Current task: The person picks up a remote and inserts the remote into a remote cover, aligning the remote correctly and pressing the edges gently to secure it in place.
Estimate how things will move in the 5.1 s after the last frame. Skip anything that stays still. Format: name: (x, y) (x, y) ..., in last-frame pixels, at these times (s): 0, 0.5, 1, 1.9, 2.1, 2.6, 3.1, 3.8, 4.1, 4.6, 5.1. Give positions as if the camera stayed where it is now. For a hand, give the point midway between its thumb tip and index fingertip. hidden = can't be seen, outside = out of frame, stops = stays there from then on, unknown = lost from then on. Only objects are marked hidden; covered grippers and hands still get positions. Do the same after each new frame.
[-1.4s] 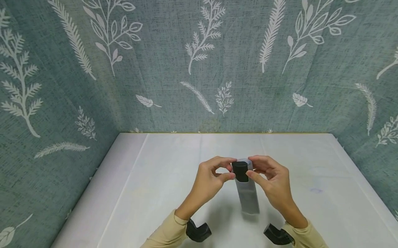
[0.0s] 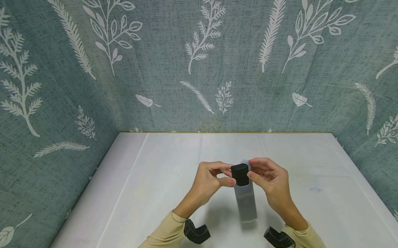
black remote control: (244, 192) (244, 193) (243, 191) (245, 192) (245, 191) (246, 191) (247, 189) (247, 188) (247, 186) (245, 185) (244, 180)
translucent silicone remote cover: (245, 192) (244, 194) (243, 192) (245, 192) (245, 191) (246, 191) (247, 188) (247, 187) (247, 186) (245, 185) (244, 180)
left hand: (231, 175) (228, 170) (229, 167) (229, 169) (228, 168) (229, 168) (230, 169) (233, 172) (236, 172) (235, 173) (228, 172)
right hand: (243, 168) (244, 168) (243, 169) (242, 173) (242, 174) (243, 173) (244, 171) (245, 171) (246, 172) (245, 169) (240, 178)

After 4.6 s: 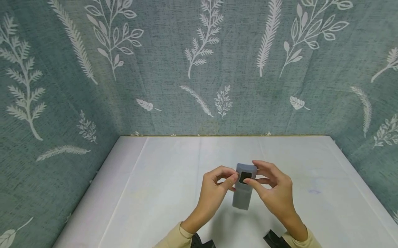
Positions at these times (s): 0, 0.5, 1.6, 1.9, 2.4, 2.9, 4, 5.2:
black remote control: (244, 187) (243, 182) (237, 180) (235, 177) (232, 175) (234, 176) (234, 178) (232, 180)
translucent silicone remote cover: (244, 187) (243, 181) (237, 180) (235, 177) (232, 175) (234, 176) (234, 178) (232, 180)
left hand: (234, 174) (227, 174) (223, 169) (220, 165) (219, 163) (220, 162) (221, 165) (221, 168)
right hand: (244, 171) (239, 180) (237, 196) (236, 197) (237, 185) (234, 182) (232, 181) (230, 182)

